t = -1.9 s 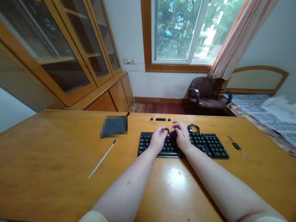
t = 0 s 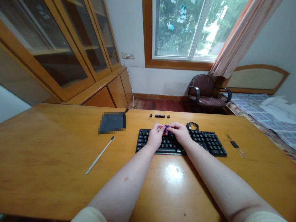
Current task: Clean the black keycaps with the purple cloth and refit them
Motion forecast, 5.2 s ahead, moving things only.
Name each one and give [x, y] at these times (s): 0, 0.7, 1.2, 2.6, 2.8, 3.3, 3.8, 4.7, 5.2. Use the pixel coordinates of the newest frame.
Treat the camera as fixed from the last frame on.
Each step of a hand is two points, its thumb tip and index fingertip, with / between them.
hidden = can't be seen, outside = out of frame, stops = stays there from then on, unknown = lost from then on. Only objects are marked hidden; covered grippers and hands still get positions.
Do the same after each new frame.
purple cloth: [167, 129] [167, 129] [167, 129] [167, 129] [167, 129] [169, 129] [167, 130] [169, 129] [174, 127]

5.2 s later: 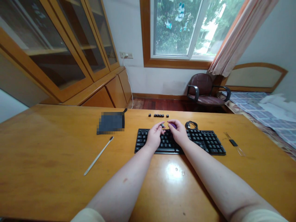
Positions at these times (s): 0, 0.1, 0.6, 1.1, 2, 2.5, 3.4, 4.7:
purple cloth: [173, 126] [171, 128] [174, 125] [170, 124] hidden hidden hidden [166, 124]
black keycap: [168, 116] [168, 116] [168, 116] [168, 116] [168, 116] [168, 116] [171, 114] [161, 124]
left hand: [161, 126]/[164, 122] [161, 126]/[164, 122] [159, 125]/[158, 119] [156, 124]/[158, 121] [157, 123]/[159, 121] stops
right hand: [169, 125]/[167, 123] [166, 128]/[164, 123] [168, 126]/[167, 122] [167, 131]/[165, 129] [166, 128]/[166, 130] [170, 114]/[168, 113] [173, 115]/[171, 114] [167, 122]/[167, 119]

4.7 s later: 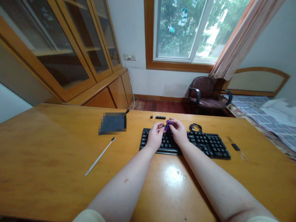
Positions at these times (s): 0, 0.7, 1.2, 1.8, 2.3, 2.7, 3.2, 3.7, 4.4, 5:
right hand: [169, 125]/[169, 121] [169, 126]/[167, 122] [170, 127]/[170, 126] [170, 127]/[168, 127] [165, 128]/[167, 125] stops

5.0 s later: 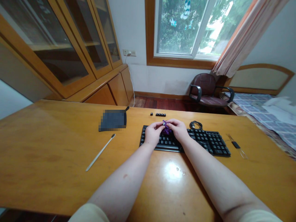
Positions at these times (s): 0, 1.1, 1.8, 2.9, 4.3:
left hand: [165, 126]/[164, 123] [165, 128]/[164, 125] [165, 126]/[164, 122] [159, 123]/[162, 119] [157, 122]/[161, 120]
right hand: [166, 124]/[166, 123] [164, 126]/[166, 125] [171, 120]/[174, 122] [169, 125]/[168, 123] [168, 120]/[168, 119]

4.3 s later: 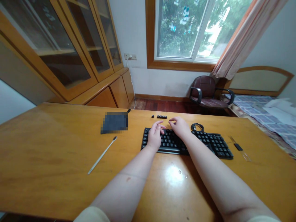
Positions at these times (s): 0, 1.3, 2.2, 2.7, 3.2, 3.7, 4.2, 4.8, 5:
purple cloth: hidden hidden [175, 128] [167, 130] [170, 128] [172, 128] [171, 128] [173, 126] [172, 129]
black keycap: [166, 117] [174, 117] [165, 125] stops
black keyboard: [186, 143] [191, 144] stops
left hand: [159, 124]/[162, 122] [161, 125]/[163, 124] [165, 126]/[165, 123] stops
right hand: [169, 122]/[169, 122] [174, 116]/[174, 118] [170, 129]/[169, 123] [167, 131]/[169, 125] [173, 128]/[172, 128] [176, 127]/[177, 127] [175, 126]/[175, 126] [181, 122]/[179, 120] [180, 127]/[175, 123]

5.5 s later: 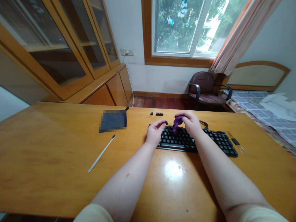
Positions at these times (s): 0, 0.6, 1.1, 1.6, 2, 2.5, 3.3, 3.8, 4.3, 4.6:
purple cloth: [177, 123] [174, 126] [175, 128] [175, 130] [171, 128] [168, 131] [167, 126] [166, 127] [167, 127] [167, 125]
left hand: [165, 124]/[165, 121] [166, 125]/[166, 122] [170, 128]/[170, 125] [168, 127]/[169, 123] [166, 126]/[166, 122] [160, 122]/[161, 120] [167, 125]/[166, 120] [166, 125]/[165, 123] [166, 125]/[165, 122] [166, 125]/[165, 120]
right hand: [182, 117]/[176, 116] [180, 119]/[177, 117] [178, 116]/[176, 114] [173, 121]/[173, 120] [176, 117]/[175, 119] [173, 120]/[173, 124] [174, 120]/[170, 122] [168, 127]/[167, 125] [168, 124]/[168, 124] [171, 122]/[168, 121]

